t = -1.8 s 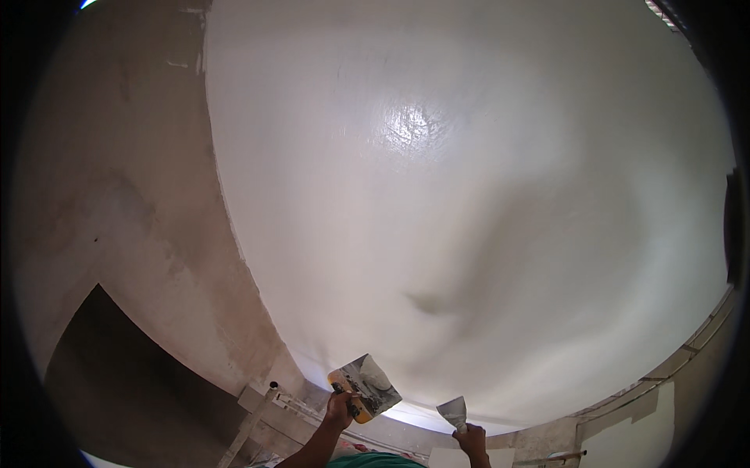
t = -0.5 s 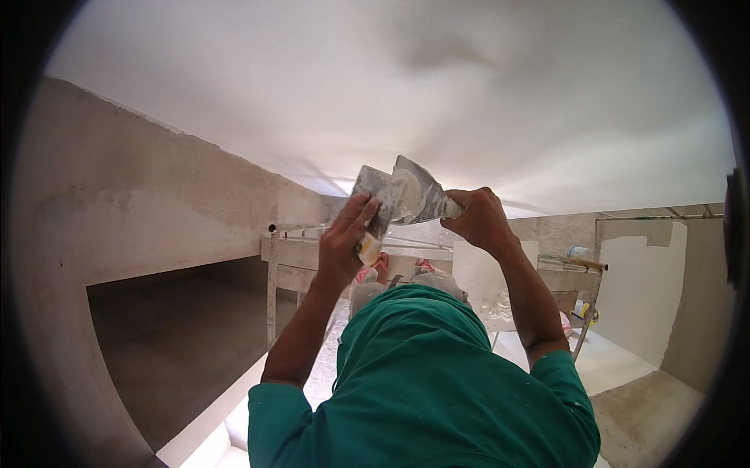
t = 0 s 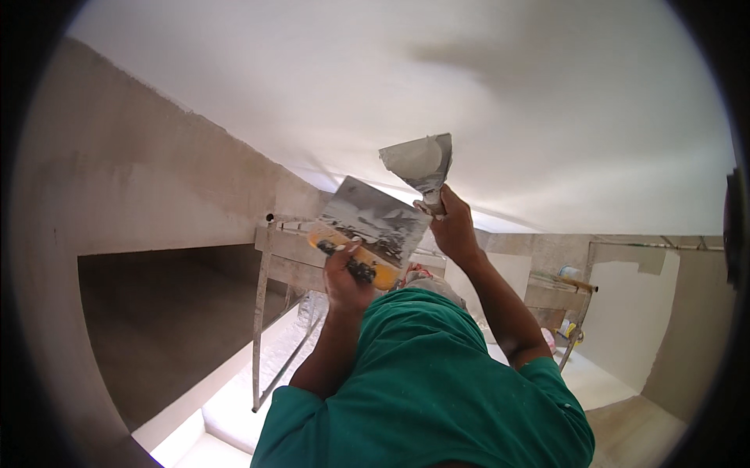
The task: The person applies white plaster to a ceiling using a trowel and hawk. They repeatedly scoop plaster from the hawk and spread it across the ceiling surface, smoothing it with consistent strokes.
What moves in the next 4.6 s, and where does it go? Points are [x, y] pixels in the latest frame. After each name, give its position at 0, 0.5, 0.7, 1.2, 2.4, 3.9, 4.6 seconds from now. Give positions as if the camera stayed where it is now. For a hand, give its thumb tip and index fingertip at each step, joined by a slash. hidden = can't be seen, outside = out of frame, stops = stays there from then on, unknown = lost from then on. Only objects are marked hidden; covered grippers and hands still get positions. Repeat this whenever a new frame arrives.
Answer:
wide steel skimming trowel with orange grip: [369, 230] [274, 278] [149, 348] [193, 444] [200, 455] [205, 448] [211, 446]
small triangular putty knife: [422, 170] [377, 218] [301, 200] [425, 342] [287, 438] [202, 427] [180, 421]
left hand: [350, 245]/[353, 233] [264, 311]/[253, 284] [160, 372]/[144, 348] [198, 453]/[185, 438] [208, 465]/[197, 451] [205, 456]/[201, 446] [218, 456]/[211, 446]
right hand: [420, 209]/[429, 194] [385, 228]/[371, 208] [336, 223]/[330, 200] [426, 356]/[440, 352] [302, 454]/[309, 443] [220, 442]/[215, 432] [197, 437]/[194, 428]

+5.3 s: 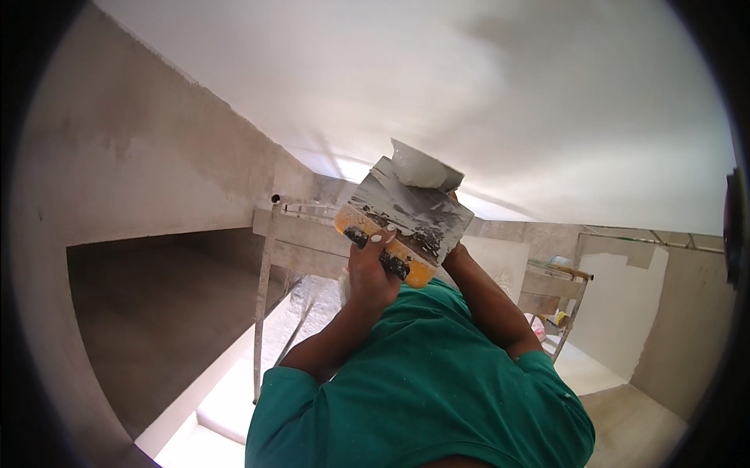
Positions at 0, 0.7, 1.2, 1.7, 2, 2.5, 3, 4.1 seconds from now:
wide steel skimming trowel with orange grip: [404, 220] [425, 191] [524, 256] [496, 237] [485, 266] [494, 280] [484, 273] [483, 290]
small triangular putty knife: [429, 171] [499, 267] [524, 279] [497, 295] [488, 286] [488, 286] [470, 306] [473, 297]
left hand: [395, 238]/[389, 220] [410, 221]/[412, 183] [502, 254]/[534, 252] [487, 233]/[502, 236] [477, 261]/[488, 265] [492, 272]/[494, 275] [482, 274]/[484, 277] [482, 285]/[484, 290]
right hand: [413, 207]/[418, 177] [489, 299]/[508, 285] [511, 302]/[521, 294] [486, 299]/[489, 302] [479, 288]/[480, 291] [480, 288]/[480, 290] [463, 304]/[461, 306] [466, 299]/[467, 301]

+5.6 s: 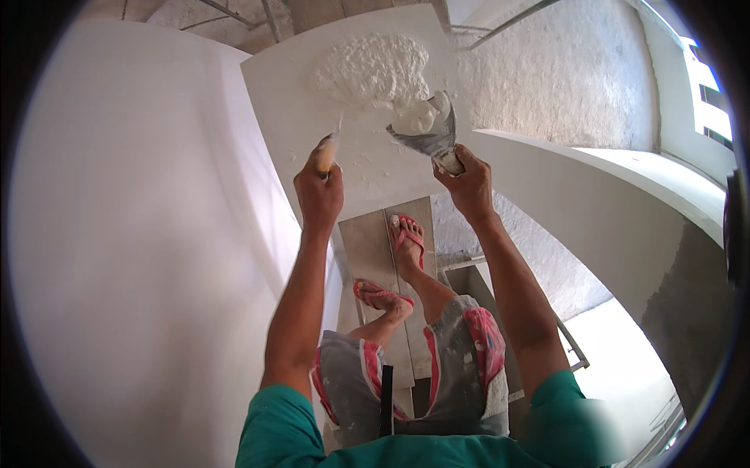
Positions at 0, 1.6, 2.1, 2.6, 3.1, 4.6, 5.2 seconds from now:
small triangular putty knife: [430, 135] hidden hidden hidden hidden outside outside

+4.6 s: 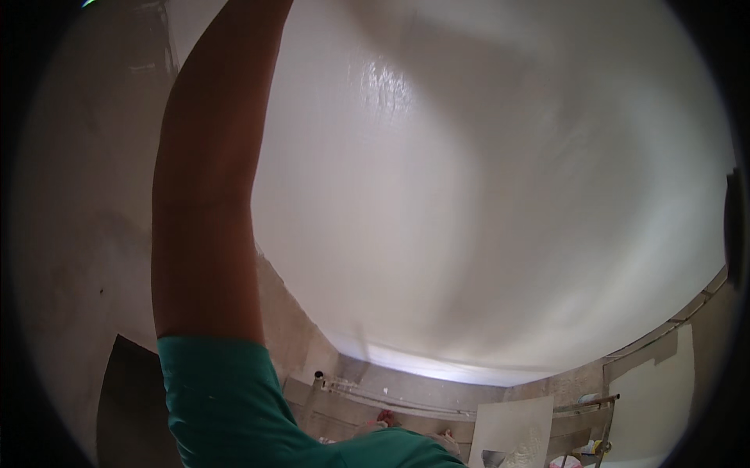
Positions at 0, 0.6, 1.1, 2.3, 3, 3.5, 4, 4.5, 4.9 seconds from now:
wide steel skimming trowel with orange grip: hidden [362, 165] [354, 231] hidden [386, 260] [373, 300] [324, 181] [330, 193] [335, 200]
small triangular putty knife: [493, 460] [503, 437] [507, 445] [507, 442] [487, 434] [493, 447] [494, 436] [480, 447] [485, 450]
left hand: outside [358, 183]/[376, 159] [352, 248]/[368, 225] [351, 102]/[374, 76] [374, 260]/[387, 247] [371, 310]/[379, 297] [318, 200]/[332, 171] outside outside
right hand: outside [495, 452]/[501, 452] [499, 465]/[505, 466] [502, 458]/[506, 457] [485, 446]/[488, 445] [488, 459]/[493, 460] [485, 456]/[493, 458] [466, 466]/outside [473, 464]/outside

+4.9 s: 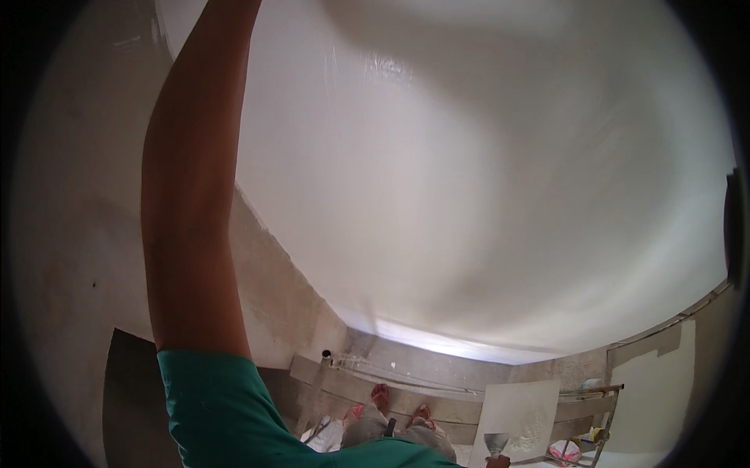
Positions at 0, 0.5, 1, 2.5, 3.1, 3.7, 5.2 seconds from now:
wide steel skimming trowel with orange grip: [347, 172] [351, 180] [385, 303] hidden [378, 123] outside hidden
small triangular putty knife: [496, 443] [505, 441] [477, 366] [493, 394] [493, 383] [499, 419] [493, 400]
left hand: outside [350, 193]/[363, 171] [389, 321]/[376, 301] unknown
right hand: [484, 458]/[491, 462] [498, 457]/[503, 455] [475, 387]/[482, 383] [484, 418]/[485, 417] [486, 407]/[488, 406] [495, 439]/[493, 443] [484, 424]/[485, 423]

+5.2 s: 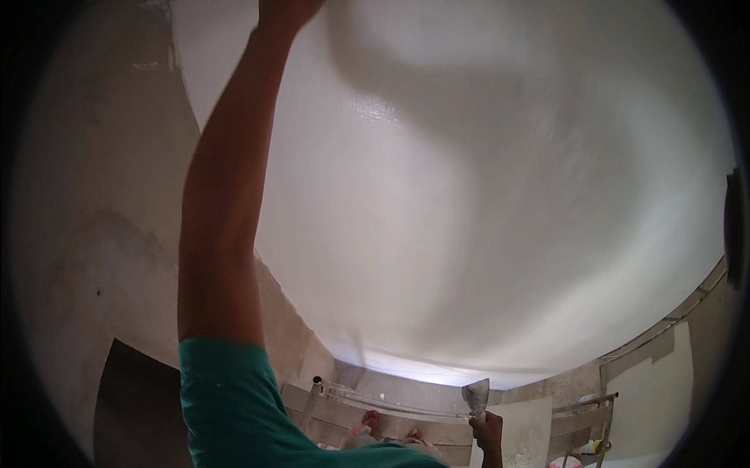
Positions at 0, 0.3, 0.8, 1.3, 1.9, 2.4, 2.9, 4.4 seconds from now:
wide steel skimming trowel with orange grip: hidden hidden [353, 212] [354, 64] [363, 206] [368, 259] [384, 330] [305, 230]
small triangular putty knife: [477, 398] [471, 393] [469, 388] [480, 418] [471, 404] [464, 401] [431, 341] [456, 365]
left hand: outside [311, 3]/outside [353, 224]/[366, 206] [341, 85]/[371, 40] [359, 100]/[382, 68] [364, 268]/[378, 254] [385, 345]/[379, 331] [310, 242]/[303, 220]
right hand: [471, 421]/[472, 420] [467, 413]/[468, 415] [467, 409]/[468, 408] [479, 441]/[482, 442] [471, 422]/[473, 422] [464, 418]/[466, 417] [436, 360]/[439, 355] [453, 391]/[458, 390]

